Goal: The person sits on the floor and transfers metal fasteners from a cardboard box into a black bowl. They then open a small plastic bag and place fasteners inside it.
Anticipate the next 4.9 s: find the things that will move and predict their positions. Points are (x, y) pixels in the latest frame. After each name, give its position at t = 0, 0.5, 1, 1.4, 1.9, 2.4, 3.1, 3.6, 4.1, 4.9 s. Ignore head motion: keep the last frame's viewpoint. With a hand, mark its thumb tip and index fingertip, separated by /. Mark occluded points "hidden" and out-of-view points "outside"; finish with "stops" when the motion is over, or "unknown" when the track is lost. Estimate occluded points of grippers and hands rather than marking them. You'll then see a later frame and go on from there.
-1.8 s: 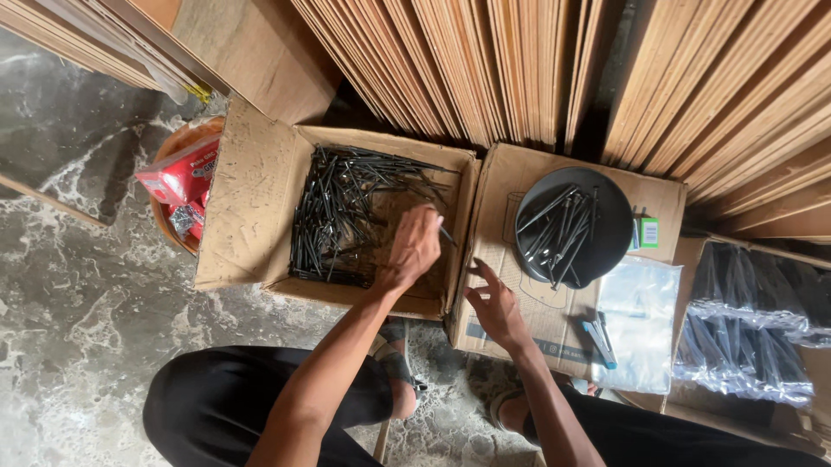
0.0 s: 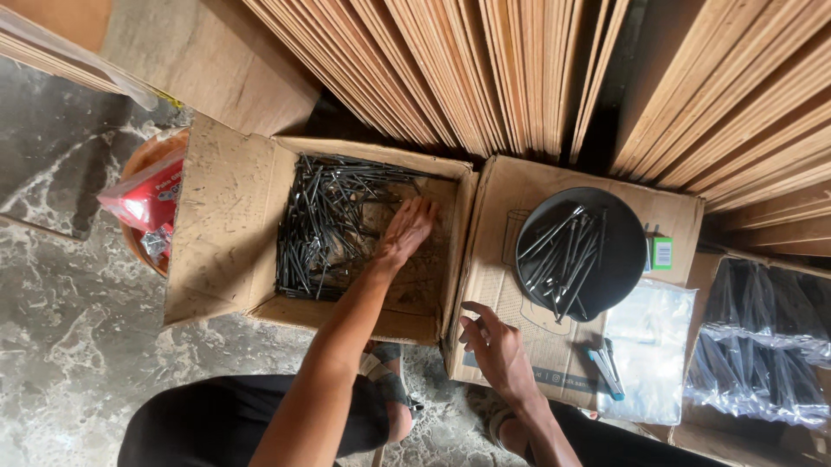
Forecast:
long black metal fastener: hidden hidden hidden hidden hidden hidden (394, 217) (488, 311) hidden hidden
left hand: (420, 214)/(430, 206) (399, 251)/(407, 234) (409, 256)/(431, 240) (519, 288)/(522, 269) (427, 252)/(424, 242) (393, 232)/(386, 215) (390, 213)/(387, 217) (490, 287)/(503, 270) (420, 266)/(416, 242) (420, 218)/(429, 212)
right hand: (464, 320)/(463, 307) (469, 338)/(466, 324) (474, 336)/(471, 322) (489, 346)/(499, 314) (542, 330)/(575, 304) (458, 330)/(455, 316) (476, 329)/(474, 310) (485, 347)/(479, 327) (517, 348)/(531, 325) (465, 332)/(459, 318)

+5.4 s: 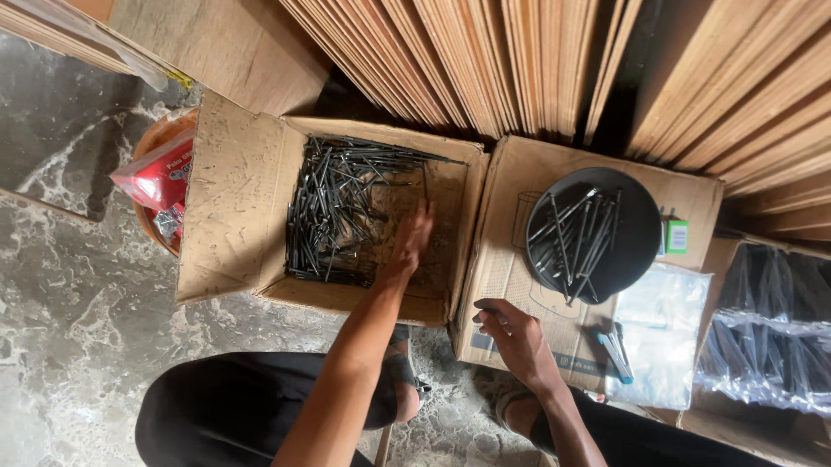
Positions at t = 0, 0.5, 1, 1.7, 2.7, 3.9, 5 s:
long black metal fastener: (425, 185) (452, 236) (489, 304) hidden hidden hidden hidden
left hand: (426, 218)/(432, 205) (424, 233)/(438, 212) (488, 297)/(505, 291) (477, 289)/(494, 268) (374, 267)/(367, 242) (337, 261)/(332, 261) (511, 322)/(534, 291)
right hand: (482, 317)/(475, 306) (486, 344)/(483, 326) (486, 363)/(488, 336) (508, 344)/(509, 321) (477, 324)/(474, 308) (486, 337)/(482, 322) (535, 353)/(527, 335)

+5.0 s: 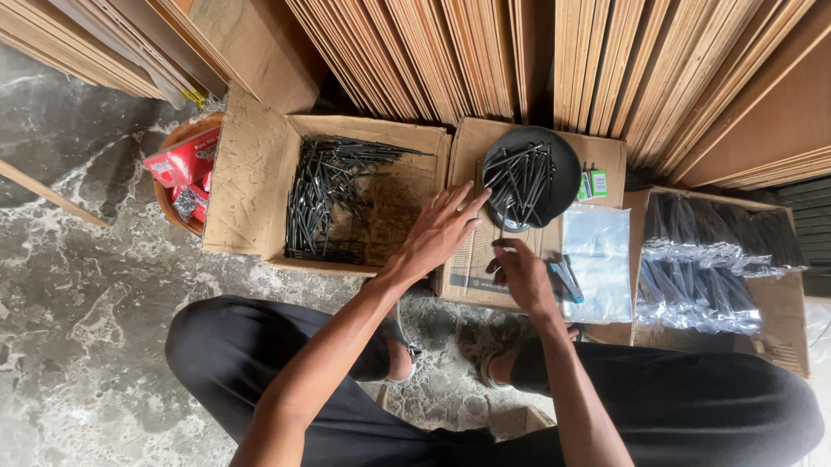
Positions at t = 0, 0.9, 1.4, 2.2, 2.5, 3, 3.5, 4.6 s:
left hand: (475, 220)/(488, 191) (368, 259)/(373, 254) (353, 256)/(356, 257) (468, 184)/(475, 181) (492, 203)/(492, 180) (456, 204)/(459, 190) (377, 254)/(376, 246) (363, 205)/(362, 191)
right hand: (496, 249)/(490, 242) (460, 280)/(457, 277) (448, 265)/(444, 262) (454, 250)/(450, 244) (471, 259)/(468, 251) (477, 254)/(479, 239) (452, 262)/(450, 250) (458, 258)/(456, 254)

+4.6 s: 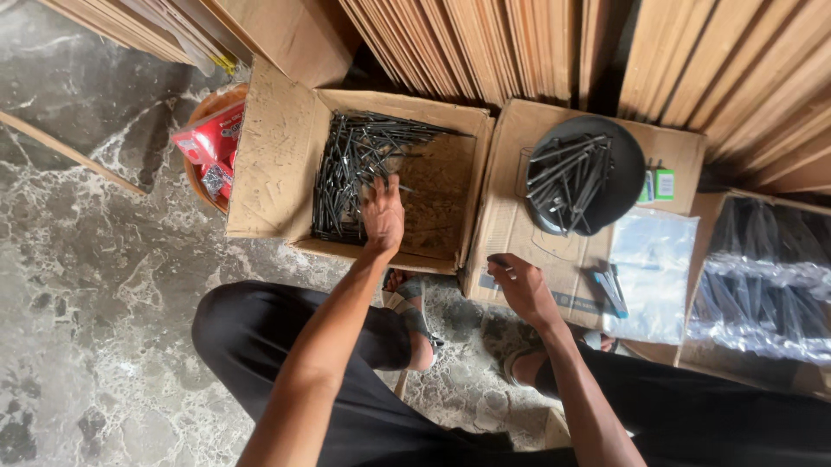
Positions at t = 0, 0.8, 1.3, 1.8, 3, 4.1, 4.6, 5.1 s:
small clear plastic bag: (651, 275) (651, 275) (651, 275) (651, 275) (673, 280) (687, 307) (609, 336) (569, 306)
left hand: (394, 195)/(393, 181) (581, 271)/(570, 265) (610, 314)/(608, 309) (632, 286)/(660, 234) (637, 295)/(653, 232) (644, 277)/(651, 255) (620, 272)/(620, 269) (576, 283)/(577, 277)
right hand: (492, 267)/(490, 259) (586, 310)/(579, 305) (646, 260)/(649, 250) (670, 269)/(678, 249) (707, 284)/(705, 282) (755, 278)/(749, 288) (684, 280)/(643, 285) (613, 304)/(600, 301)

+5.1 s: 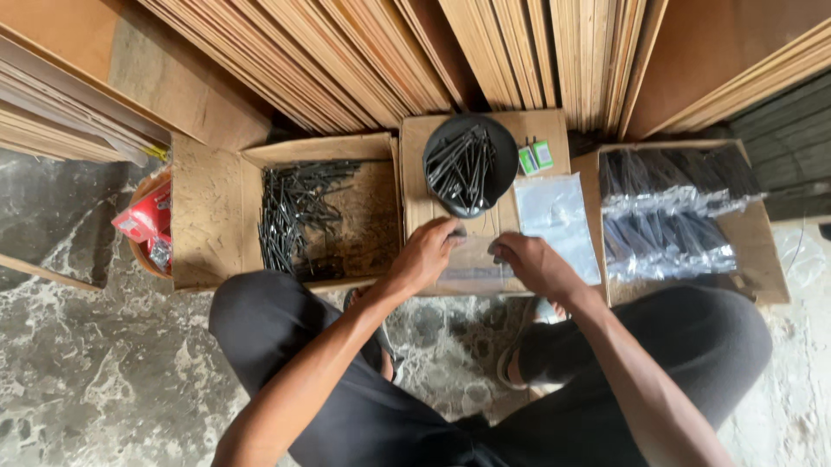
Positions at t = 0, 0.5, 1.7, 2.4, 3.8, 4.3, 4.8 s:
small clear plastic bag: (475, 266) (477, 271) (477, 266) (474, 248) (474, 247) (478, 252) (475, 262)
left hand: (466, 240)/(468, 237) (469, 250)/(465, 250) (453, 269)/(464, 259) (459, 225)/(463, 225) (445, 244)/(450, 231) (454, 256)/(468, 246) (444, 265)/(457, 266)
right hand: (499, 249)/(492, 252) (491, 254)/(488, 254) (495, 268)/(488, 264) (497, 242)/(498, 239) (505, 252)/(512, 218) (498, 261)/(496, 239) (490, 269)/(487, 246)

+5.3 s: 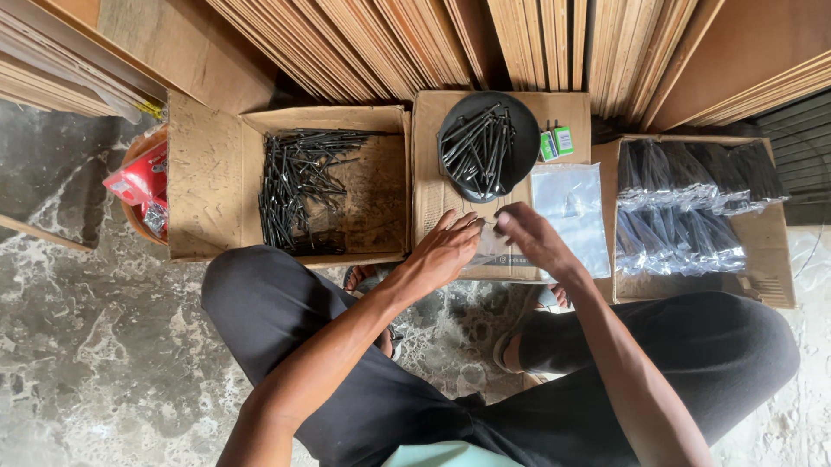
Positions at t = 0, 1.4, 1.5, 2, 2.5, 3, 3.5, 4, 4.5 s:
small clear plastic bag: (487, 246) (483, 243) (486, 242) (487, 244) (487, 243) (471, 241) (473, 238) (472, 236) (479, 238)
long black metal fastener: hidden (497, 247) (499, 245) (495, 246) (492, 238) (475, 232) (476, 229) (475, 226) hidden
long black metal fastener: hidden hidden hidden hidden hidden hidden (499, 185) (509, 210) (490, 232)
left hand: (459, 256)/(474, 245) (448, 255)/(469, 238) (453, 258)/(474, 241) (461, 264)/(476, 250) (460, 252)/(478, 237) (447, 245)/(463, 225) (446, 244)/(461, 223) (449, 244)/(461, 220) (457, 254)/(469, 229)
right hand: (492, 225)/(493, 216) (502, 252)/(500, 250) (508, 253)/(508, 253) (517, 249)/(513, 250) (517, 232)/(514, 232) (483, 214)/(472, 196) (505, 186)/(513, 182) (540, 201)/(547, 201) (497, 241)/(493, 231)

